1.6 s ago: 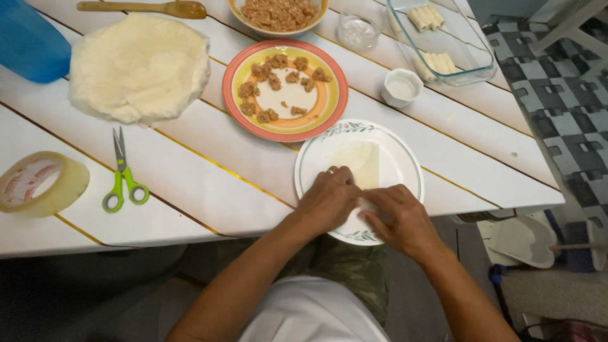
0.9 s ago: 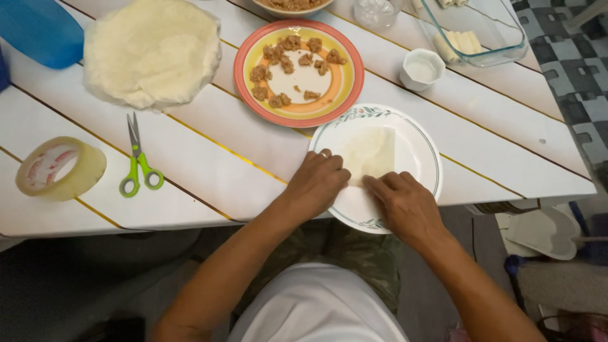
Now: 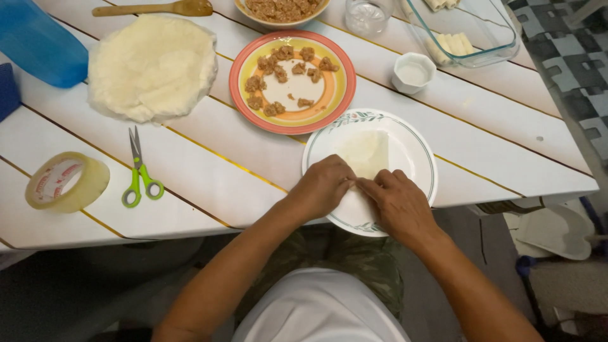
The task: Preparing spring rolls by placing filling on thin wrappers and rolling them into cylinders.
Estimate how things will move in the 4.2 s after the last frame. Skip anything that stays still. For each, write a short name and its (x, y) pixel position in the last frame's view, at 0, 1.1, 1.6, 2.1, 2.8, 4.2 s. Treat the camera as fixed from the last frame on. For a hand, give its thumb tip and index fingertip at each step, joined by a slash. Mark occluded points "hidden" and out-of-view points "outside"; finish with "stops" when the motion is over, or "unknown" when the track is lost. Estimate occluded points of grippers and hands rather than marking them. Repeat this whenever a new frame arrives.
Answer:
left hand: (348, 182)/(353, 179) (374, 203)/(379, 195) (355, 196)/(362, 177) (367, 212)/(369, 186) stops
right hand: (370, 193)/(360, 185) (360, 166)/(367, 155) (367, 165)/(369, 156) (366, 161)/(372, 146) (386, 157)/(392, 135) (396, 144)/(393, 142)

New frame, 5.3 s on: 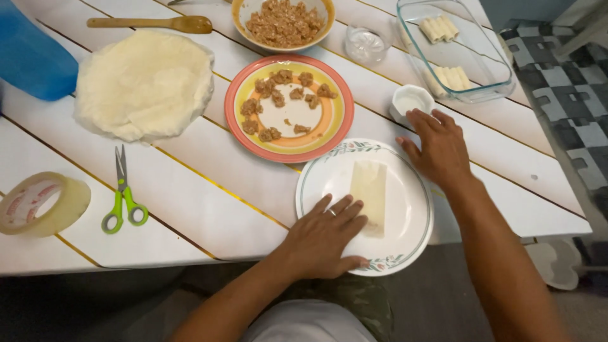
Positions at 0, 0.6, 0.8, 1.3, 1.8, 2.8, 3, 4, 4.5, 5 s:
right hand: (402, 139)/(408, 115) (399, 124)/(410, 111) (410, 132)/(415, 109) (364, 195)/(358, 162) (393, 213)/(386, 175) (381, 206)/(379, 171) (369, 212)/(366, 177) (391, 128)/(407, 113) (405, 146)/(410, 120) (371, 216)/(366, 178)

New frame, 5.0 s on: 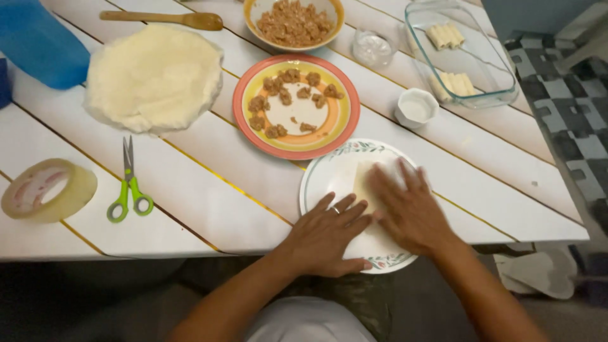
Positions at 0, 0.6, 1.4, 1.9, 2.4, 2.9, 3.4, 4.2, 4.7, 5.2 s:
left hand: (369, 266)/(373, 218) (371, 266)/(373, 218) (373, 268)/(373, 220) (374, 267)/(375, 219) (371, 269)/(374, 220) (370, 272)/(373, 217) (365, 260)/(376, 210) (363, 230)/(364, 223) (367, 225)/(362, 223) (366, 223)/(361, 221)
right hand: (374, 214)/(370, 177) (371, 195)/(362, 165) (389, 223)/(380, 186) (378, 216)/(369, 186) (387, 230)/(375, 194) (379, 244)/(379, 223) (375, 241)/(379, 208) (374, 236)/(374, 221) (382, 232)/(375, 223) (380, 239)/(377, 224)

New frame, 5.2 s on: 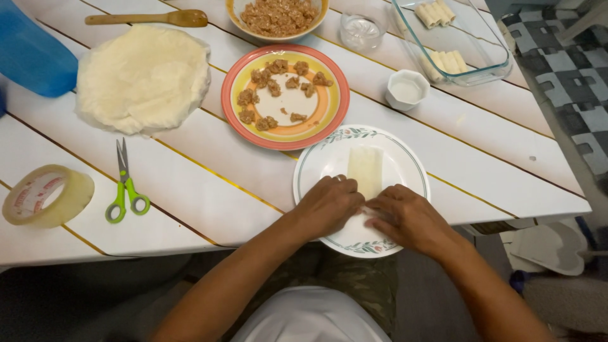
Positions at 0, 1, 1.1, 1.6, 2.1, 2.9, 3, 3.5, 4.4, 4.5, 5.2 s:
left hand: (359, 208)/(354, 206) (347, 208)/(358, 191) (347, 208)/(356, 190) (349, 215)/(355, 189) (354, 215)/(358, 194) (354, 204)/(355, 202) (354, 204)/(358, 200) (356, 201)/(356, 200) (353, 207)/(359, 195) (354, 201)/(354, 198) (356, 201)/(356, 198)
right hand: (372, 223)/(369, 208) (371, 204)/(366, 199) (373, 203)/(368, 198) (371, 208)/(368, 203) (374, 215)/(369, 198) (373, 210)/(369, 200) (374, 209)/(370, 199) (375, 204)/(372, 198) stops

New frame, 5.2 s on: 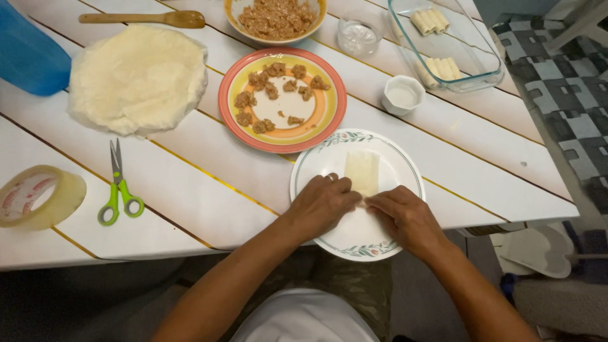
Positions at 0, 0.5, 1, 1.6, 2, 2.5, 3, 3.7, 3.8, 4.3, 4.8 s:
left hand: (353, 204)/(354, 202) (354, 206)/(355, 199) (353, 200)/(352, 200) (352, 197)/(353, 196) (355, 196)/(358, 189) (352, 193)/(352, 191) (352, 192)/(352, 189) (355, 193)/(357, 188) (355, 195)/(358, 188) (356, 191)/(358, 186) (351, 189)/(351, 183)
right hand: (376, 208)/(368, 203) (372, 206)/(367, 202) (371, 205)/(368, 200) (373, 202)/(368, 194) (376, 199)/(370, 196) (374, 200)/(371, 192) (372, 200)/(369, 190) (375, 199)/(372, 190) (373, 198)/(371, 190) (378, 196)/(373, 191) (375, 195)/(374, 186)

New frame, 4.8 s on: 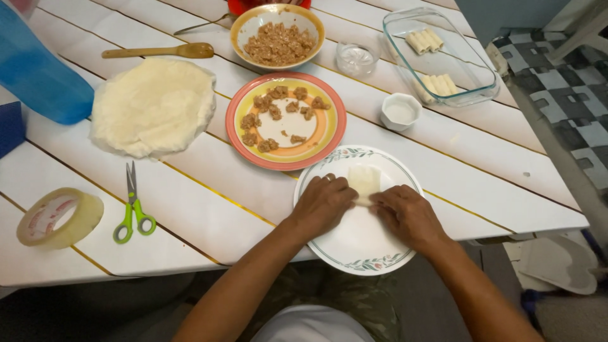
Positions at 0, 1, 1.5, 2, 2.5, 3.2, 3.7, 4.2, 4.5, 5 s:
left hand: (352, 204)/(352, 198) (355, 199)/(357, 195) (354, 198)/(357, 194) (353, 199)/(361, 188) (355, 193)/(357, 190) (356, 191)/(362, 186) (355, 188)/(362, 176) (356, 184)/(358, 179) (356, 181)/(358, 176) (357, 177)/(360, 170)
right hand: (376, 209)/(374, 200) (380, 204)/(375, 199) (375, 206)/(375, 195) (377, 197)/(372, 194) (379, 198)/(373, 191) (380, 194)/(374, 189) (379, 187)/(372, 184) (377, 184)/(372, 183) (378, 180)/(373, 178) (375, 178)/(370, 176)

